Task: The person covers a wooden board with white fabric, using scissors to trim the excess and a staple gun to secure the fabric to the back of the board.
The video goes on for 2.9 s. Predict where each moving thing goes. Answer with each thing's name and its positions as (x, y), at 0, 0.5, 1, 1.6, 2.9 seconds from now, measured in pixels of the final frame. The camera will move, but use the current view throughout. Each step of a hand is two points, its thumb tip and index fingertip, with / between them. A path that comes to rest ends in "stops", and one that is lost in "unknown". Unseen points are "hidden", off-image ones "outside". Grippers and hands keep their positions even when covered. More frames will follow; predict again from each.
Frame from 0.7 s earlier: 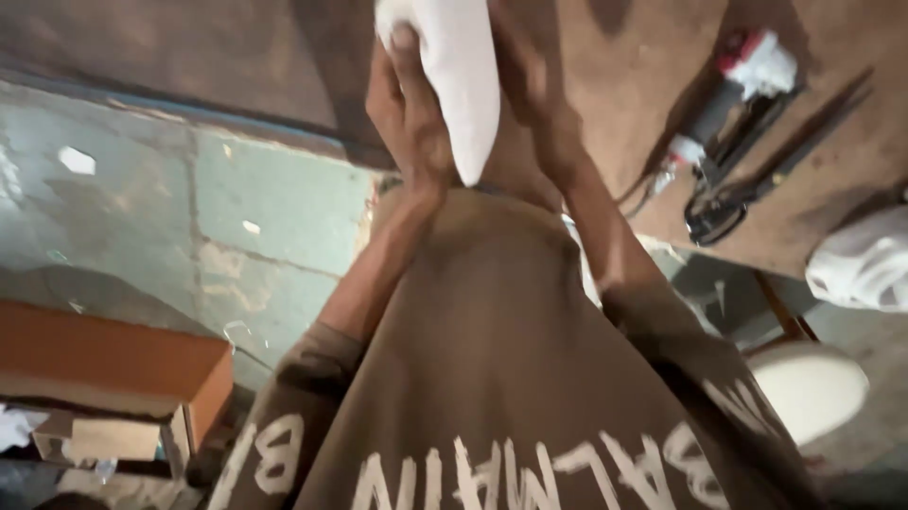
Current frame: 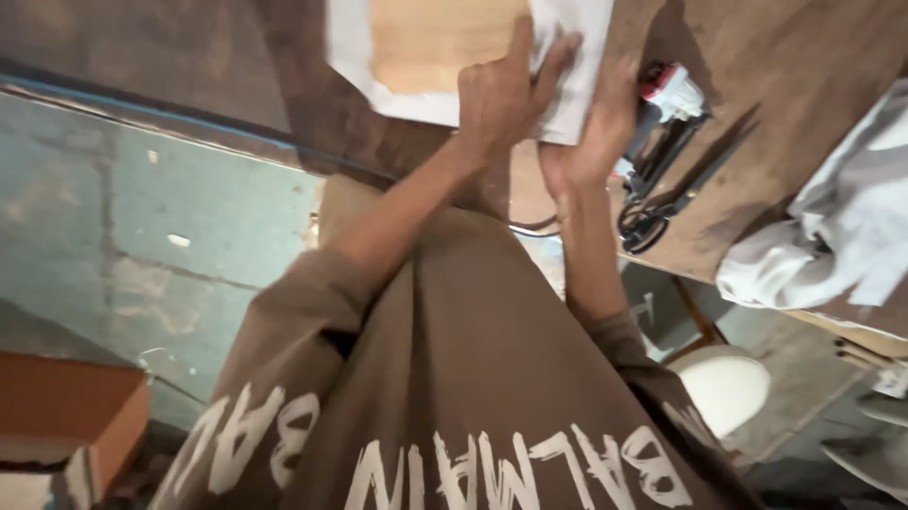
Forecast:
wooden board covered in white fabric: (454, 45) (501, 36) (510, 28) (494, 35) outside
red and silver pneumatic staple gun: (660, 119) (694, 99) (567, 157) (569, 132) (674, 51)
left hand: (557, 56)/(522, 22) (558, 68)/(556, 30) (555, 70)/(568, 25) (542, 72)/(546, 31) outside
right hand: (621, 85)/(571, 46) (656, 117)/(701, 118) (585, 174)/(591, 167) (580, 154)/(588, 146) outside

